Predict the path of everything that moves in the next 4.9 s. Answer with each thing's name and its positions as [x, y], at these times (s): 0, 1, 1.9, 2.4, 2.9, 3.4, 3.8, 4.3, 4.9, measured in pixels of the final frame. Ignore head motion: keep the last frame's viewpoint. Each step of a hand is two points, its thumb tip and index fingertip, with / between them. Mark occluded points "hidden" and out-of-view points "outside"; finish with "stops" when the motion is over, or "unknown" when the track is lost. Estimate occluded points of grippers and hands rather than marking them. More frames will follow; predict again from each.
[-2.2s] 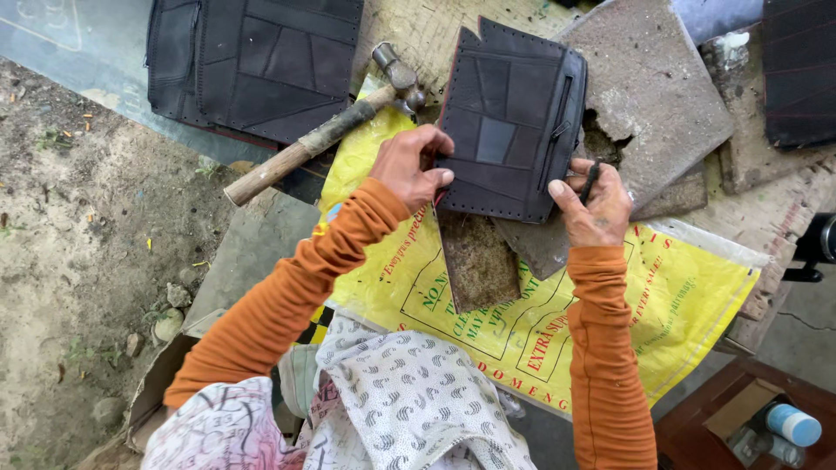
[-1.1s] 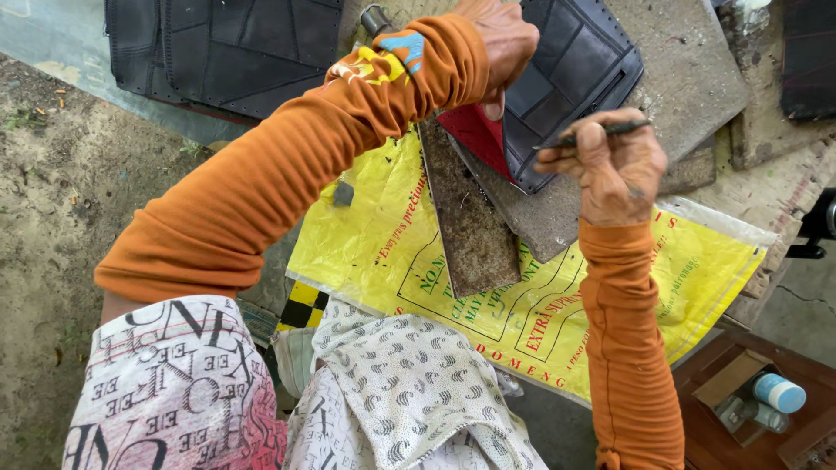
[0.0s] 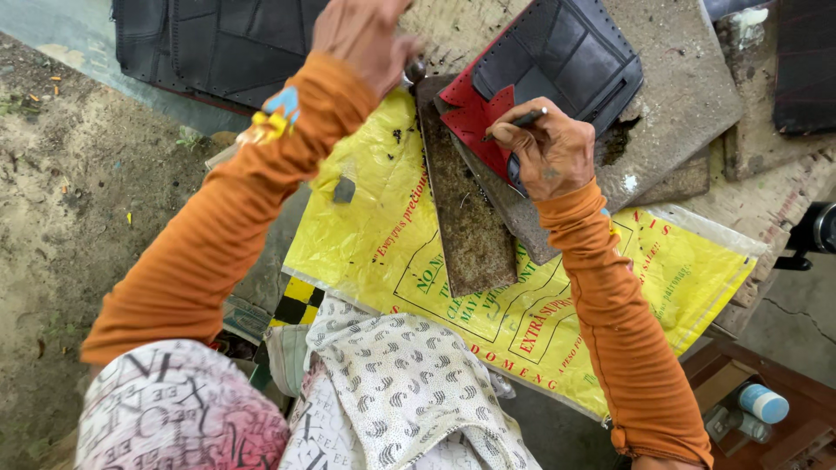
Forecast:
ball-peen hammer with wooden handle: [353, 91] [365, 79] [462, 128] [457, 112] [444, 113] [448, 113] [457, 117] [506, 95] [315, 120]
thin metal hole punch: [519, 123] [507, 128] [504, 125] [502, 124] [522, 126] [520, 130] [514, 132] [520, 131] [526, 129]
left hand: [419, 57]/[402, 31] [394, 98]/[366, 80] [484, 149]/[471, 113] [469, 144]/[438, 121] [455, 142]/[425, 118] [458, 143]/[429, 118] [471, 148]/[450, 120] [505, 146]/[489, 109] [361, 119]/[356, 90]
right hand: [500, 127]/[503, 127] [488, 127]/[492, 126] [486, 130]/[487, 123] [484, 128]/[496, 119] [502, 128]/[512, 129] [499, 132]/[509, 132] [489, 139]/[502, 133] [497, 136]/[500, 133] [509, 122]/[517, 132]

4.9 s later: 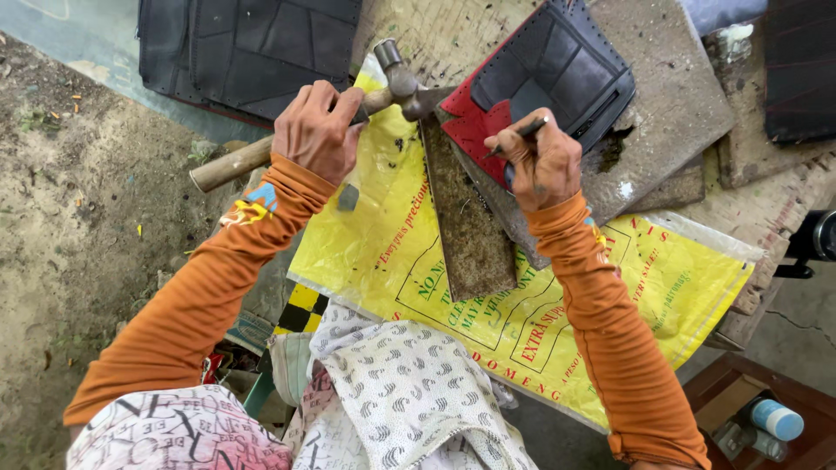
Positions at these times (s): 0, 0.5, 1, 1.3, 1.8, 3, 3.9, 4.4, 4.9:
ball-peen hammer with wooden handle: [320, 128] [316, 150] stops
thin metal hole punch: [522, 133] [616, 183] [575, 163] [559, 180] [560, 184] [558, 190] outside outside outside
black patchwork leather pouch with punched edges: [549, 85] [548, 102] outside [228, 30] [255, 19] outside outside outside outside
stack of black leather pouches: [248, 52] [248, 52] [248, 52] [248, 52] [248, 52] [173, 55] [209, 22] [213, 20] outside
black zippered leather pouch with red lining: hidden outside outside outside outside outside outside outside [653, 105]
left hand: [363, 126]/[358, 98] [524, 220]/[530, 145] [388, 73]/[377, 48] [198, 73]/[155, 53] [225, 77]/[171, 66] [160, 18]/outside [173, 2]/outside outside [572, 110]/[586, 47]
right hand: [506, 126]/[515, 136] [620, 167]/[614, 159] [591, 155]/[577, 157] [567, 171]/[563, 171] [565, 174]/[564, 173] [561, 182]/[561, 182] outside outside outside/[832, 36]

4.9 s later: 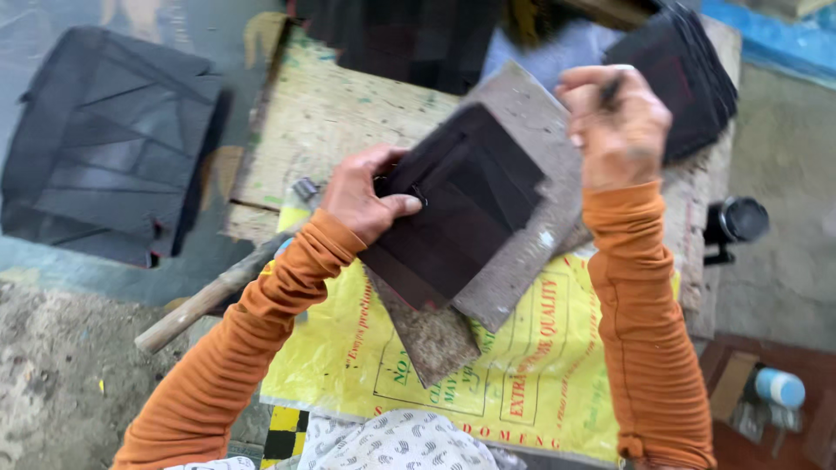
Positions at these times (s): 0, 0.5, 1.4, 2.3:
thin metal hole punch: [609, 94] [586, 241] [537, 250] [532, 256]
black zippered leather pouch with red lining: [451, 202] [468, 190] [457, 184] [458, 186]
left hand: [420, 203]/[413, 152] [422, 184]/[411, 146] [411, 182]/[389, 141] [414, 180]/[391, 139]
right hand: [584, 102]/[581, 100] [594, 235]/[594, 239] [550, 235]/[537, 245] [546, 243]/[533, 248]

